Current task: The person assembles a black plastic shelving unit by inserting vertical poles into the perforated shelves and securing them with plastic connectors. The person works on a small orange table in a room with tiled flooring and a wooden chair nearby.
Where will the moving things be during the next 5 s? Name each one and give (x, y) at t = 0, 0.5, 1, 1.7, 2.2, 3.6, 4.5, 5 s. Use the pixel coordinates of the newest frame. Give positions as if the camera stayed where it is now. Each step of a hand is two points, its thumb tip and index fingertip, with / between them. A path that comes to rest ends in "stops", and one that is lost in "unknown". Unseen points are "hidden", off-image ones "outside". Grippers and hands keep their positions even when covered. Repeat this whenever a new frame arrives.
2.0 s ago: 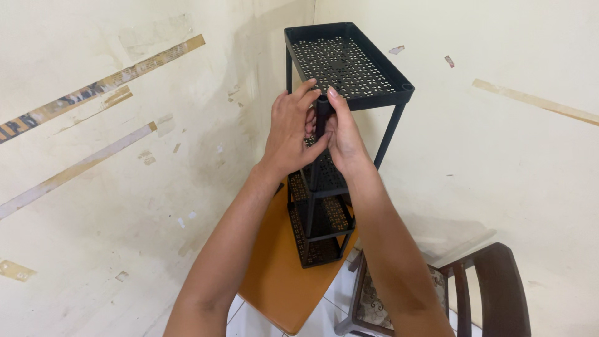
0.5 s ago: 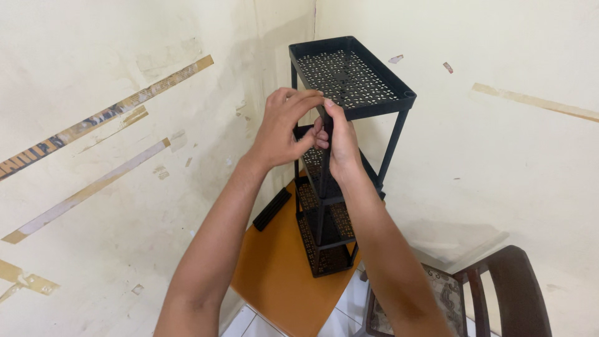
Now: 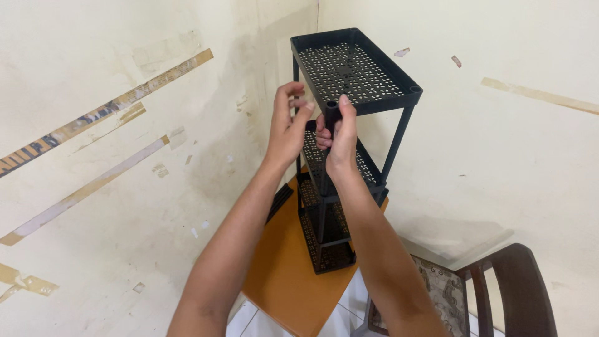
black plastic shelving unit: (342, 159) (342, 159) (342, 161) (340, 162) (334, 161) (330, 162) (315, 164) (315, 162)
left hand: (310, 102)/(303, 84) (326, 91)/(325, 111) (325, 95)/(326, 119) (321, 90)/(320, 111) (313, 92)/(328, 111) (300, 97)/(307, 125) (265, 95)/(271, 120) (261, 87)/(262, 113)
right hand: (347, 92)/(323, 124) (338, 98)/(322, 125) (350, 100)/(323, 124) (339, 108)/(315, 131) (336, 136)/(331, 136) (410, 88)/(379, 118) (377, 101)/(350, 131) (366, 106)/(341, 133)

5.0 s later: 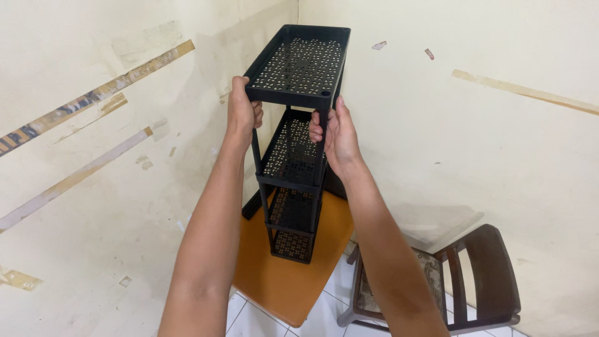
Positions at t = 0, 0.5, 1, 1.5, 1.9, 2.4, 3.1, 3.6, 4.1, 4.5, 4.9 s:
black plastic shelving unit: (296, 150) (302, 149) (305, 155) stops
left hand: (242, 77)/(244, 103) (240, 67)/(245, 93) (238, 68)/(246, 92) (234, 64)/(252, 83) (308, 127)/(299, 88) (315, 125)/(309, 95) (316, 122)/(309, 102) (284, 100)/(295, 121) (300, 88)/(293, 120) (298, 91)/(293, 121) (298, 82)/(305, 111)
right hand: (343, 95)/(320, 121) (336, 96)/(314, 116) (332, 99)/(311, 120) (336, 88)/(309, 118) (323, 80)/(301, 108) (318, 83)/(299, 107) (318, 92)/(296, 111) (322, 86)/(299, 119) (317, 87)/(308, 124) (313, 92)/(306, 124) (331, 94)/(305, 116)

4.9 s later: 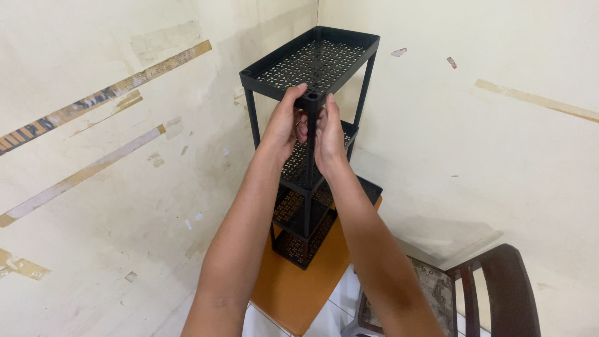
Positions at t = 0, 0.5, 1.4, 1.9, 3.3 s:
left hand: (301, 82)/(307, 111) (301, 84)/(315, 121) (299, 88)/(309, 124) (301, 92)/(309, 125) (298, 109)/(315, 118)
right hand: (334, 95)/(307, 117) (326, 80)/(321, 102) (317, 86)/(317, 106) (317, 89)/(316, 108) (319, 83)/(304, 96)

